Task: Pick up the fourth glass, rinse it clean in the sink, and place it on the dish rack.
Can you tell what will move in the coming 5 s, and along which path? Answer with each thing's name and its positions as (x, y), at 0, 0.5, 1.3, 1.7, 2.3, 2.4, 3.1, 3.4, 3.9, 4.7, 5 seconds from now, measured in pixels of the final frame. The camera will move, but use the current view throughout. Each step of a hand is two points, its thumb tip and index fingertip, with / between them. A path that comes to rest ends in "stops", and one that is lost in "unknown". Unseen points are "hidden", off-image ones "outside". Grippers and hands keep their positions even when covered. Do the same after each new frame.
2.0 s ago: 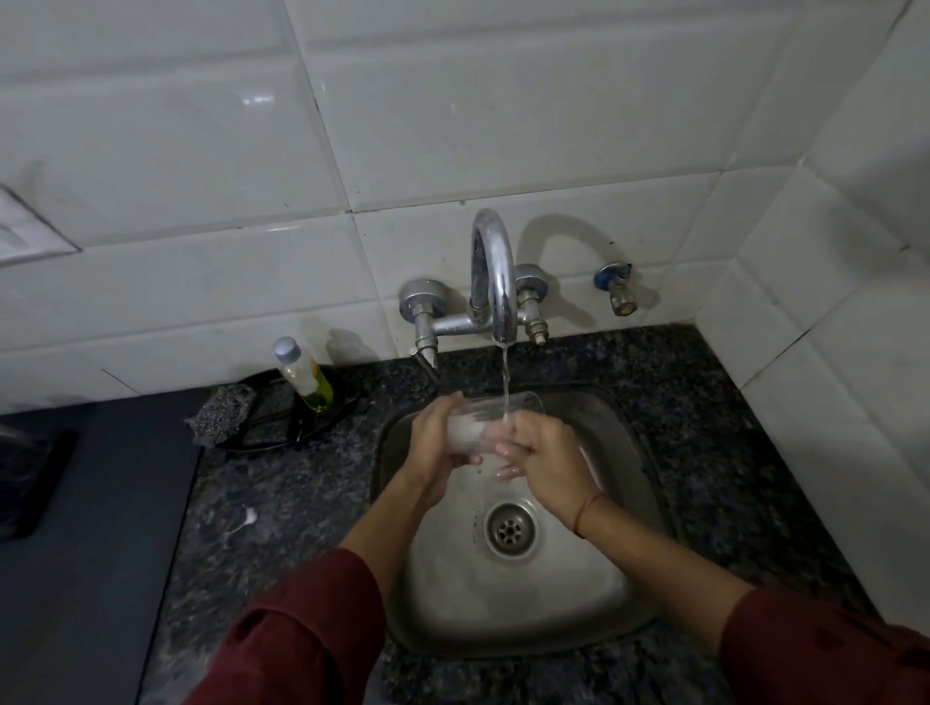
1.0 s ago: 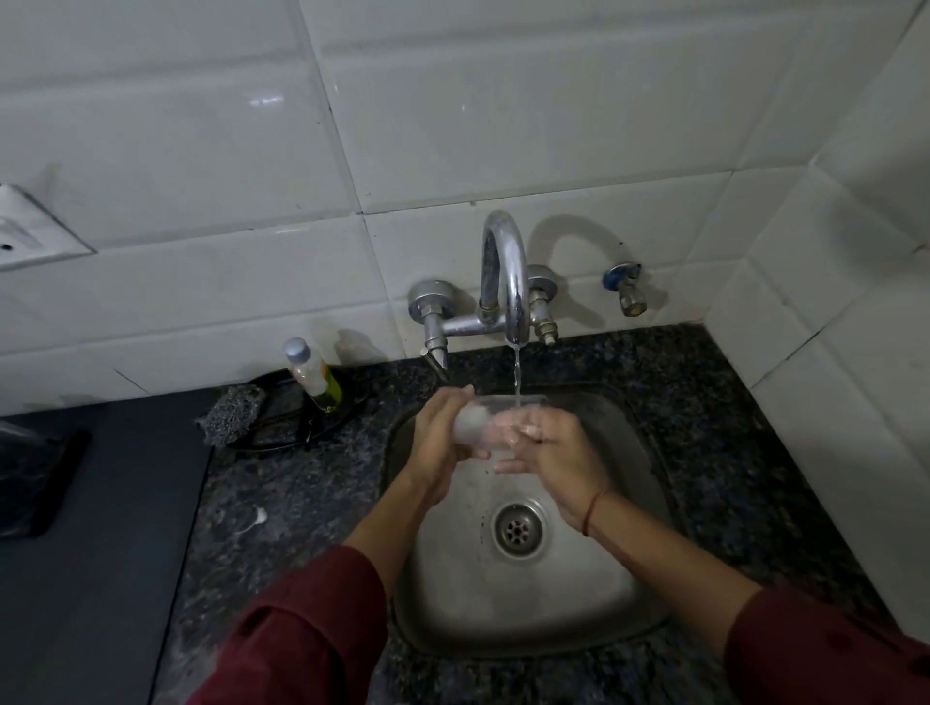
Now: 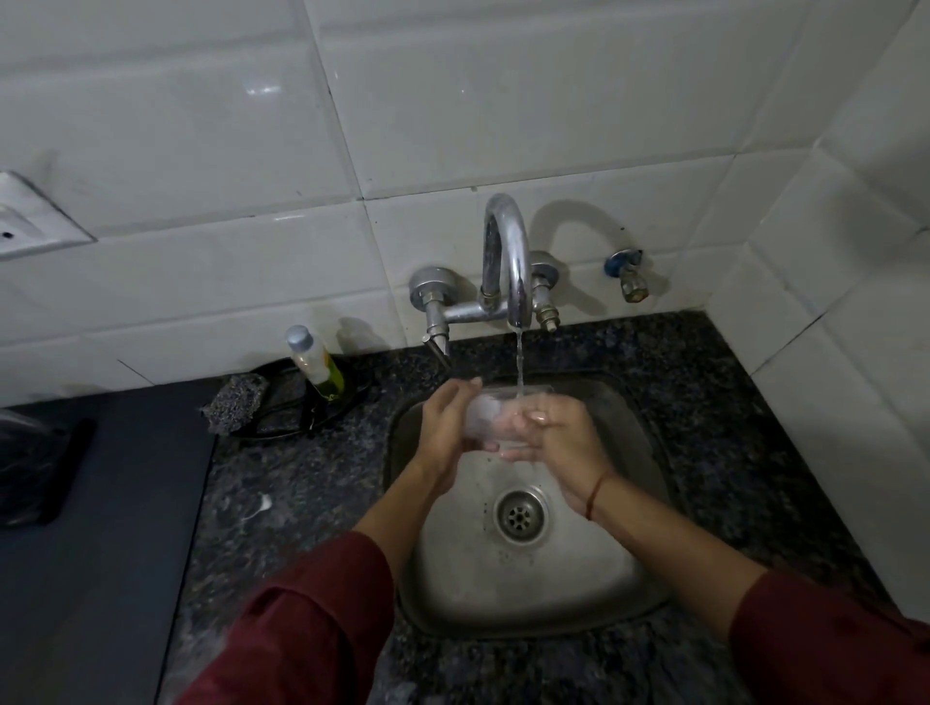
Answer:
clear ribbed drinking glass: (507, 414) (499, 409) (502, 420) (501, 413) (533, 426) (539, 430) (529, 425) (510, 416) (505, 406) (500, 425) (500, 422)
left hand: (478, 383)/(485, 398) (460, 387)/(484, 410) (481, 395)/(508, 419) (475, 397)/(498, 415) (487, 372)/(521, 396) (497, 371)/(540, 396) (529, 390)/(519, 402) (465, 395)/(479, 409) (485, 403)/(504, 406) (486, 403)/(505, 425) (486, 402)/(511, 421)
right hand: (516, 421)/(506, 418) (510, 439)/(494, 428) (506, 455)/(486, 443) (504, 444)/(497, 438) (560, 405)/(532, 420) (560, 413)/(520, 425) (552, 405)/(529, 425) (507, 388)/(529, 401) (514, 442)/(511, 412) (512, 441)/(499, 446) (501, 453)/(494, 443)

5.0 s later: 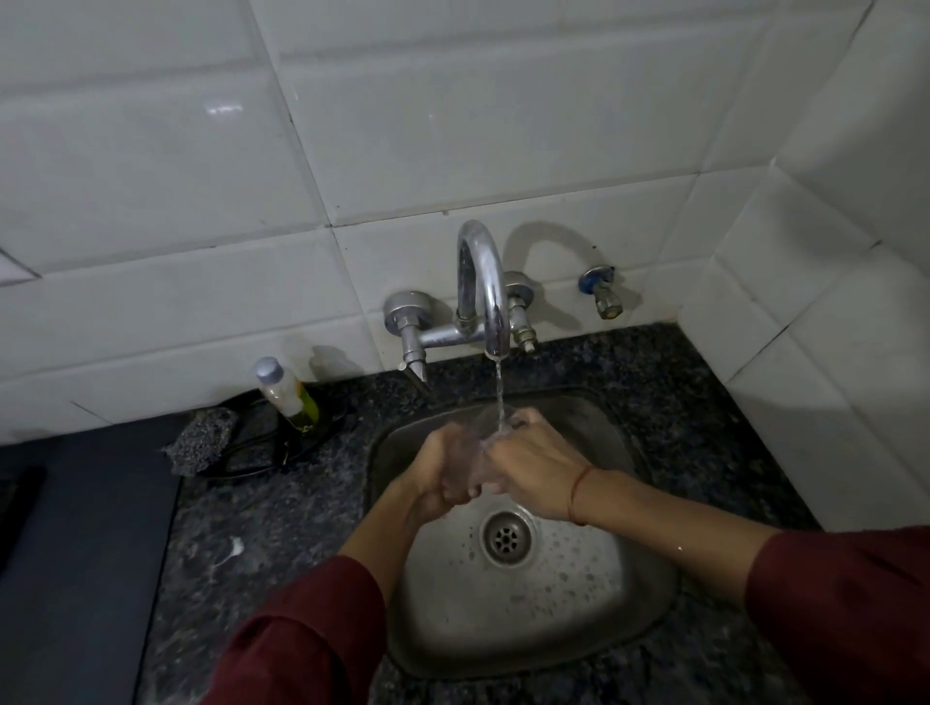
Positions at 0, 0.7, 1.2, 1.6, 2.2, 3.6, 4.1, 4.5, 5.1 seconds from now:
clear ribbed drinking glass: (482, 448) (479, 459) (481, 441) (502, 434) (484, 433) (466, 448) (501, 454) (493, 482) (515, 448)
left hand: (467, 427)/(493, 445) (466, 436)/(486, 459) (468, 414)/(490, 431) (468, 408)/(484, 421) (472, 407)/(496, 423) (447, 427)/(479, 435) (490, 446)/(518, 451) (465, 438)/(497, 454) (485, 424)/(503, 425)
right hand: (485, 481)/(478, 471) (495, 479)/(488, 472) (492, 467)/(484, 456) (492, 456)/(475, 448) (498, 458)/(489, 445) (492, 478)/(481, 447) (477, 472)/(502, 405) (508, 445)/(499, 459) (537, 412)/(536, 418)

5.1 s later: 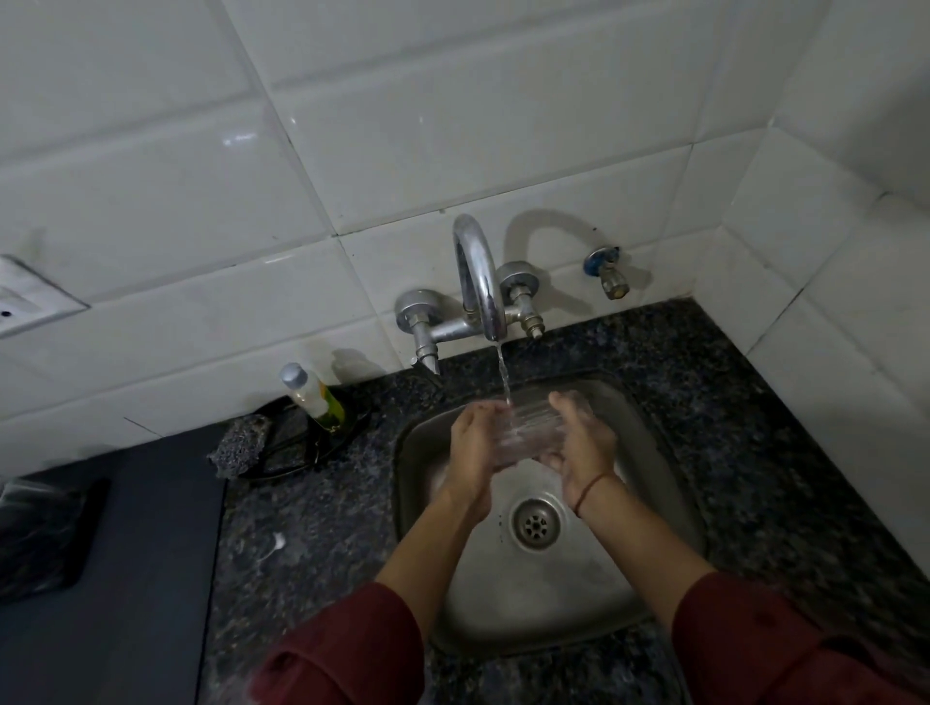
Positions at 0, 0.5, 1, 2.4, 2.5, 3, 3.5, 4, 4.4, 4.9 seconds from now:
clear ribbed drinking glass: (529, 432) (527, 437) (499, 429) (520, 416) (524, 424) (501, 434) (504, 444) (504, 428) (505, 428) (509, 436)
left hand: (497, 410)/(515, 410) (519, 417)/(547, 426) (474, 411)/(503, 418) (481, 394)/(517, 412) (477, 393)/(501, 419) (497, 414)/(518, 424) (489, 415)/(503, 430) (490, 392)/(519, 413) (489, 401)/(522, 412) (514, 420)/(538, 426)
right hand: (547, 396)/(548, 402) (516, 473)/(534, 384) (521, 482)/(501, 447) (509, 446)/(500, 440) (512, 446)/(496, 432) (496, 470)/(495, 462) (521, 455)/(506, 452) (521, 442)/(499, 447) (518, 439)/(492, 438) (489, 468)/(506, 396)

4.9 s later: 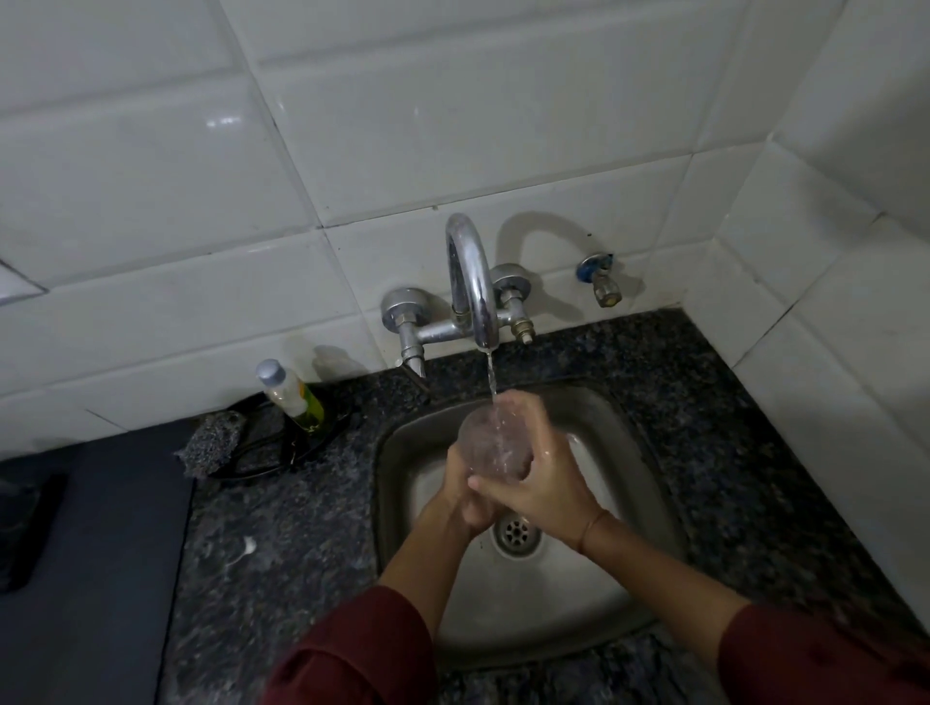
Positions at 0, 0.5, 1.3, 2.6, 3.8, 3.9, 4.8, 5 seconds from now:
clear ribbed drinking glass: (496, 445) (506, 475) (499, 425) (499, 431) (499, 515) (502, 522) (478, 506) (493, 506)
left hand: (501, 427)/(525, 434) (496, 428)/(529, 444) (471, 430)/(495, 429) (420, 379)/(391, 353) (475, 431)/(504, 446) (472, 431)/(502, 458) (446, 469)/(473, 489) (433, 470)/(458, 487)
right hand: (474, 478)/(495, 404) (497, 429)/(487, 445) (470, 410)/(516, 370) (466, 449)/(508, 390) (470, 473)/(469, 465) (468, 476)/(467, 482) (439, 524)/(477, 460) (454, 508)/(499, 449)

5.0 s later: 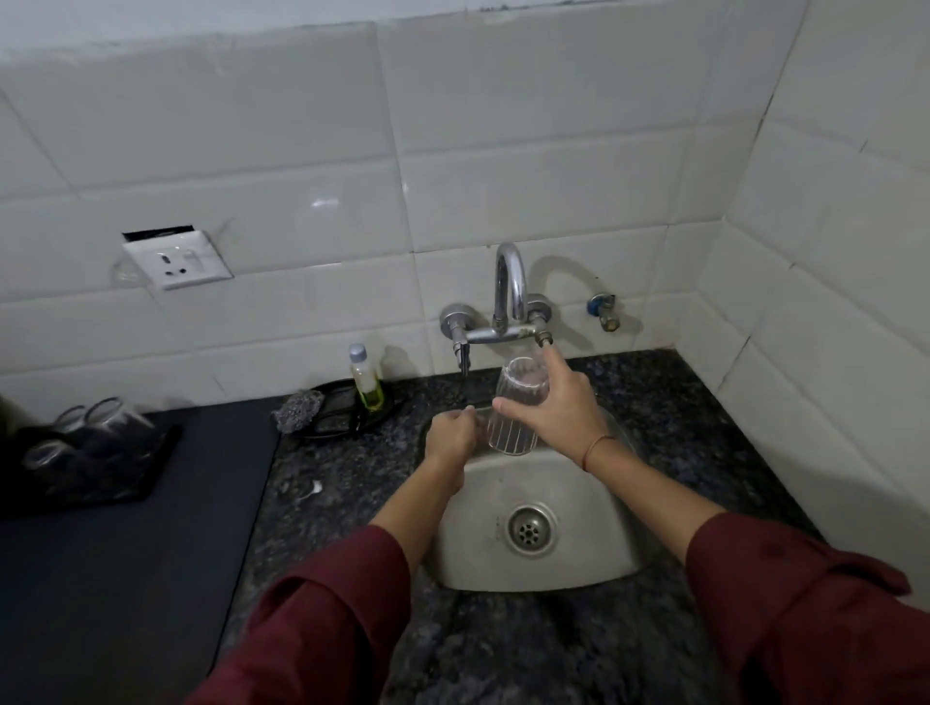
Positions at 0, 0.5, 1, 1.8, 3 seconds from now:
clear ribbed drinking glass: (517, 406) (541, 406) (542, 417) (359, 463) (80, 457)
left hand: (474, 410)/(490, 428) (485, 411)/(495, 411) (498, 418)/(504, 414) (303, 469)/(309, 461) (78, 517)/(80, 511)
right hand: (493, 403)/(524, 371) (515, 402)/(548, 368) (516, 417)/(546, 379) (332, 462)/(362, 425) (62, 475)/(84, 435)

